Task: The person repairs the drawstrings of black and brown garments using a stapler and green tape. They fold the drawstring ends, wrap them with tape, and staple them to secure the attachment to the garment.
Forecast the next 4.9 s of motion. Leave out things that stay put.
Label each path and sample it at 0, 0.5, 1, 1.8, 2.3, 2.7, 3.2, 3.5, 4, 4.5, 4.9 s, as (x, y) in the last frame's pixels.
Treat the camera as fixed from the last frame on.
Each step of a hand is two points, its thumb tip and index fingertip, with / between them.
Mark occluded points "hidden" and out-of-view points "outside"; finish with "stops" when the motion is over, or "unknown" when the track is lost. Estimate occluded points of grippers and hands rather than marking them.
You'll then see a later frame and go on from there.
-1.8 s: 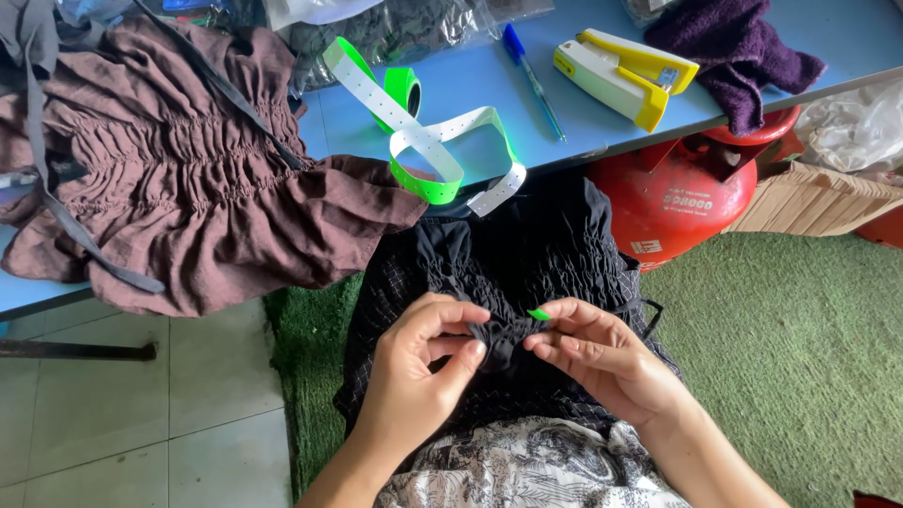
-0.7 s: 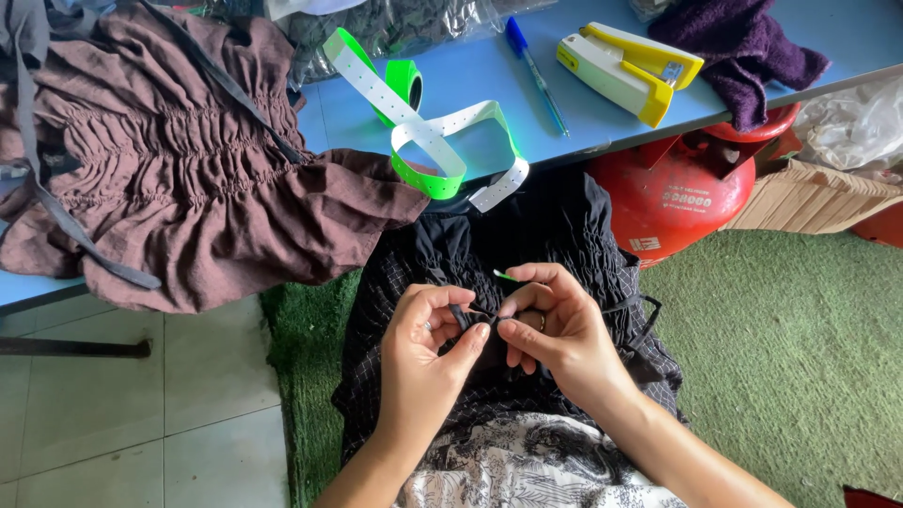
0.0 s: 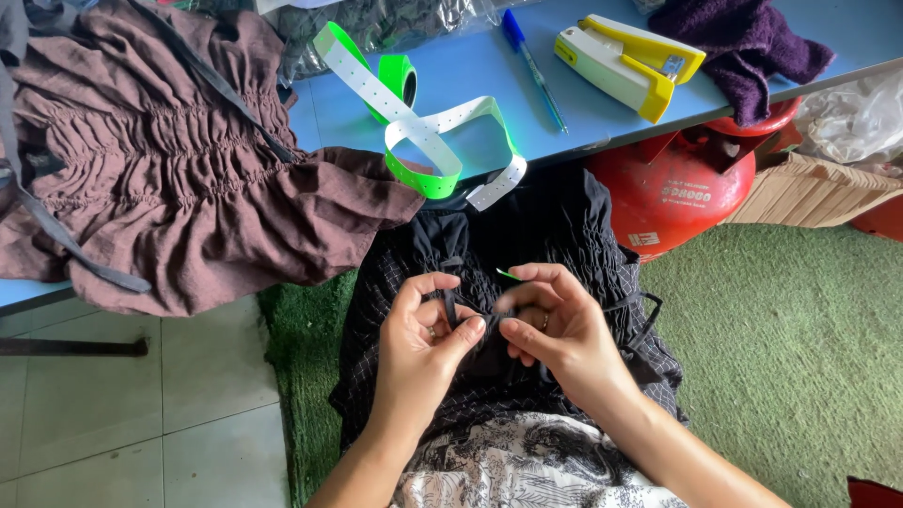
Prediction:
black smocked top: (501, 268) (509, 273) (511, 274) (509, 275) (510, 274) (507, 267) (507, 263) (512, 256) (507, 254) (515, 293) (521, 284)
yellow and white stapler: (628, 66) (628, 66) (628, 66) (628, 66) (628, 66) (628, 66) (628, 66) (628, 66) (628, 66) (628, 66) (591, 57)
small green tape piece: (506, 274) (495, 332) (495, 336) (491, 334) (490, 326) (492, 330) (491, 337) (485, 329) (492, 315) (488, 306) (487, 307)
left hand: (480, 328)/(460, 283) (479, 336)/(468, 296) (481, 339)/(470, 299) (480, 335)/(470, 297) (491, 342)/(471, 298) (486, 341)/(468, 299) (482, 348)/(471, 300) (481, 345)/(473, 300) (486, 330)/(445, 286) (483, 322)/(482, 320) (482, 322)/(482, 324)
right hand: (509, 328)/(513, 277) (512, 340)/(506, 340) (509, 343)/(505, 341) (507, 339)/(503, 336) (504, 336)/(500, 328) (511, 336)/(503, 288) (505, 343)/(504, 336) (502, 340)/(501, 332) (508, 329)/(505, 321) (533, 250)/(531, 227) (576, 103)/(600, 14)

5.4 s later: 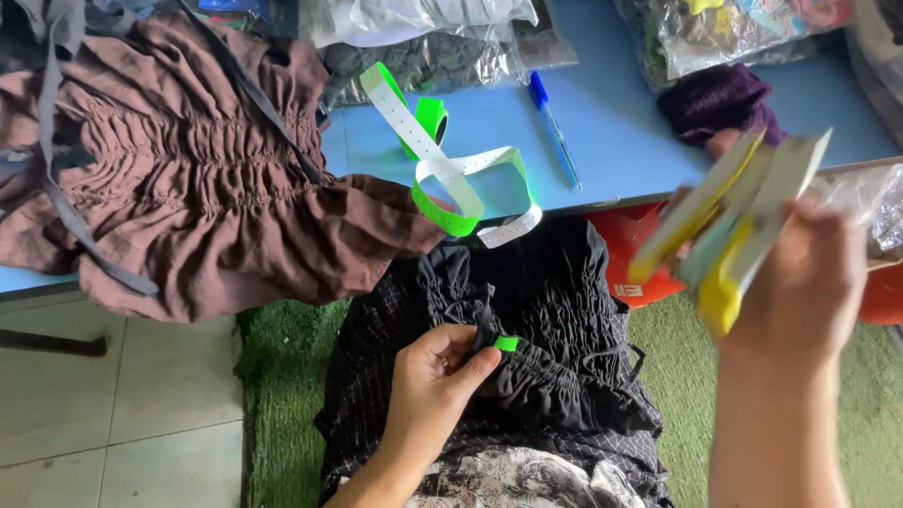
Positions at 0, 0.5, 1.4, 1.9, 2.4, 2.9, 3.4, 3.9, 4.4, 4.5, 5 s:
black smocked top: (531, 316) (495, 309) (468, 310) (467, 310) (465, 313) (466, 315) (464, 312) (470, 310) (473, 303) (477, 305) (518, 325)
yellow and white stapler: (734, 226) (571, 301) (540, 306) (540, 306) (526, 306) (520, 308) (520, 305) (528, 304) (538, 303) (546, 301) (669, 182)
small green tape piece: (506, 343) (512, 351) (499, 359) (506, 362) (496, 360) (497, 356) (498, 352) (499, 348) (499, 346) (496, 349) (488, 351)
left hand: (497, 360)/(496, 346) (504, 371)/(489, 362) (493, 375)/(472, 382) (499, 380)/(479, 380) (532, 382)/(478, 388) (508, 373)/(482, 374) (510, 369)/(485, 373) (504, 375)/(487, 361) (500, 371)/(475, 318) (501, 373)/(480, 331) (500, 355)/(494, 360)
right hand: (788, 204)/(728, 136) (579, 269)/(565, 241) (544, 266)/(524, 267) (539, 268)/(520, 255) (515, 273)/(504, 264) (510, 274)/(504, 285) (512, 273)/(507, 282) (522, 270)/(513, 272) (545, 267)/(536, 264) (558, 267)/(547, 259) (623, 177)/(667, 149)

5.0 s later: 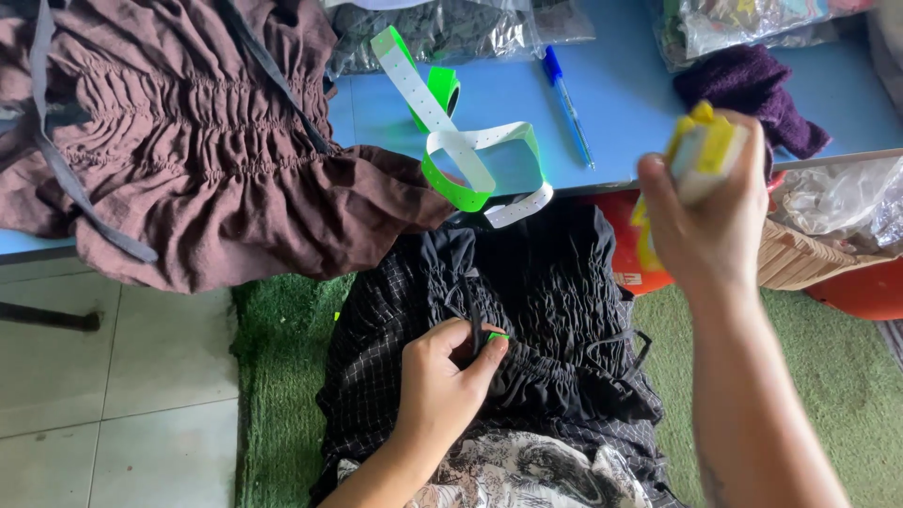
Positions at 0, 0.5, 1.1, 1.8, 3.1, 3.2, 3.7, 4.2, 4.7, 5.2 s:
yellow and white stapler: (691, 167) (632, 80) (670, 110) stops
left hand: (509, 340)/(502, 346) (498, 348)/(493, 331) (502, 389)/(499, 383) (505, 405)/(508, 423) (499, 405)/(493, 418) (499, 405)/(494, 418) (500, 407)/(492, 418) (502, 399)/(502, 415) (504, 402)/(501, 415) (507, 413)/(504, 424)
right hand: (643, 160)/(692, 132) (595, 117)/(648, 58) (520, 398)/(517, 371) (528, 400)/(520, 386) (531, 407)/(519, 397) (531, 408)/(517, 397) (532, 409)/(516, 401) (531, 399)/(518, 394) (541, 398)/(537, 402) (532, 409)/(527, 411)

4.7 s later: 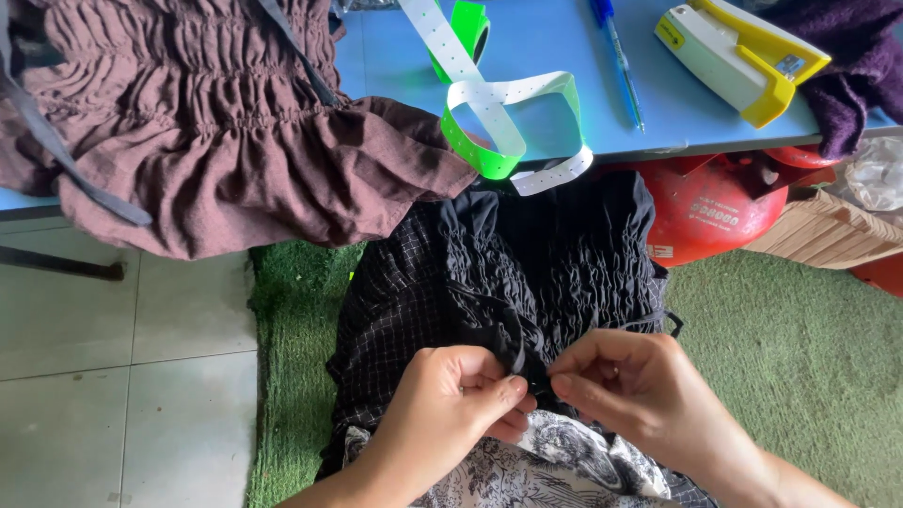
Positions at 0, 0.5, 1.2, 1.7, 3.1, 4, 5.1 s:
black smocked top: (547, 291) (550, 290) (552, 288) (550, 287) (553, 271) (557, 265) (638, 251)
left hand: (523, 392)/(518, 406) (526, 404)/(521, 417) (523, 394)/(510, 415) (522, 392)/(505, 414) (532, 362)/(526, 368) (534, 348)/(529, 351) (524, 250)/(533, 226)
right hand: (563, 389)/(558, 392) (552, 399)/(546, 400) (547, 396)/(546, 389) (543, 394)/(545, 388) (553, 362)/(555, 368) (556, 353)/(551, 359) (854, 202)/(848, 175)

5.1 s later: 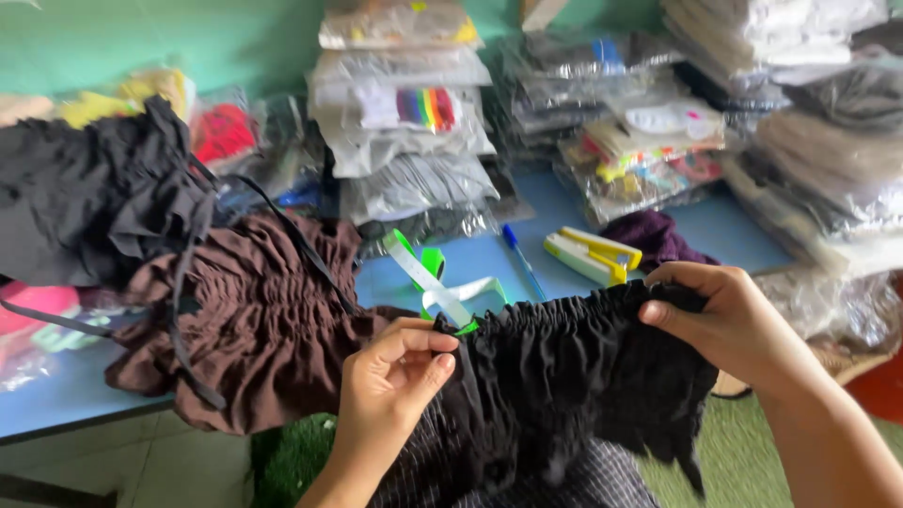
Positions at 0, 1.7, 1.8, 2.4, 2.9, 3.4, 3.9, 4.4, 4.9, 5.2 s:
black smocked top: (571, 374) (301, 338) (220, 302) (81, 164) (183, 164) stops
left hand: (453, 365)/(456, 352) (214, 313)/(245, 284) (102, 211)/(118, 213) (14, 66)/(10, 77) outside (488, 342)/(481, 329) (515, 320)/(510, 288) (497, 311)/(498, 284) stops
right hand: (645, 317)/(642, 302) (542, 245)/(525, 235) unknown

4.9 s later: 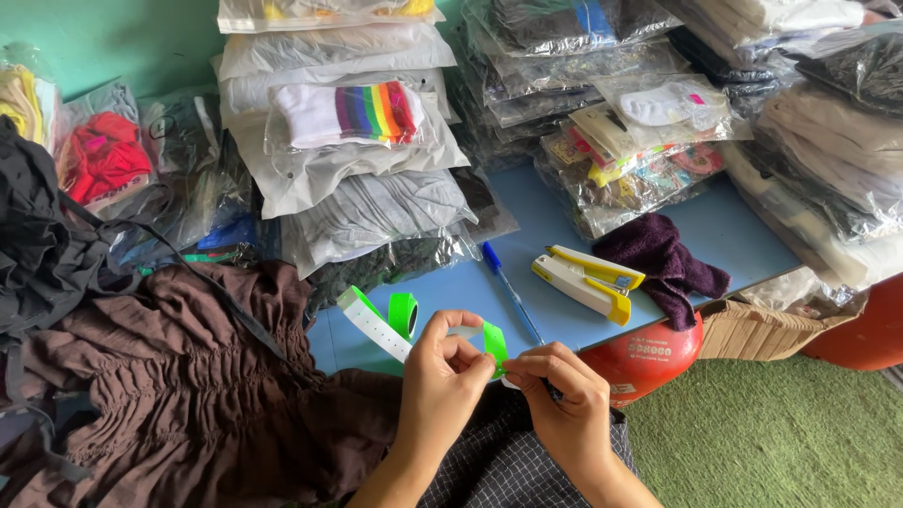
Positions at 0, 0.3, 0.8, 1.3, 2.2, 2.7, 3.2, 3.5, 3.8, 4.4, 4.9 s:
brown smocked top: (198, 401) (198, 401) (198, 401) (198, 401) (194, 422) outside outside outside outside outside outside
green label tape roll with loose strip: (409, 343) (406, 343) (420, 346) (478, 337) (444, 312) stops
small green tape piece: hidden hidden hidden (539, 380) (270, 316) (143, 192) (265, 159) (691, 338) (651, 387) (565, 342) outside
left hand: (486, 364)/(483, 329) (486, 365)/(481, 329) (463, 360)/(444, 342) (468, 322)/(446, 274) (203, 333)/(178, 302) (4, 402)/outside (296, 469)/(339, 437) outside/(292, 415) outside/(378, 475) outside (299, 464)/(305, 416)
right hand: (513, 373)/(507, 371) (514, 373)/(507, 375) (544, 381)/(549, 386) (551, 384)/(555, 382) (303, 396)/(282, 327) (159, 371)/(168, 220) outside/(351, 161) outside/(705, 353) outside/(654, 394) outside/(569, 345) (743, 424)/outside

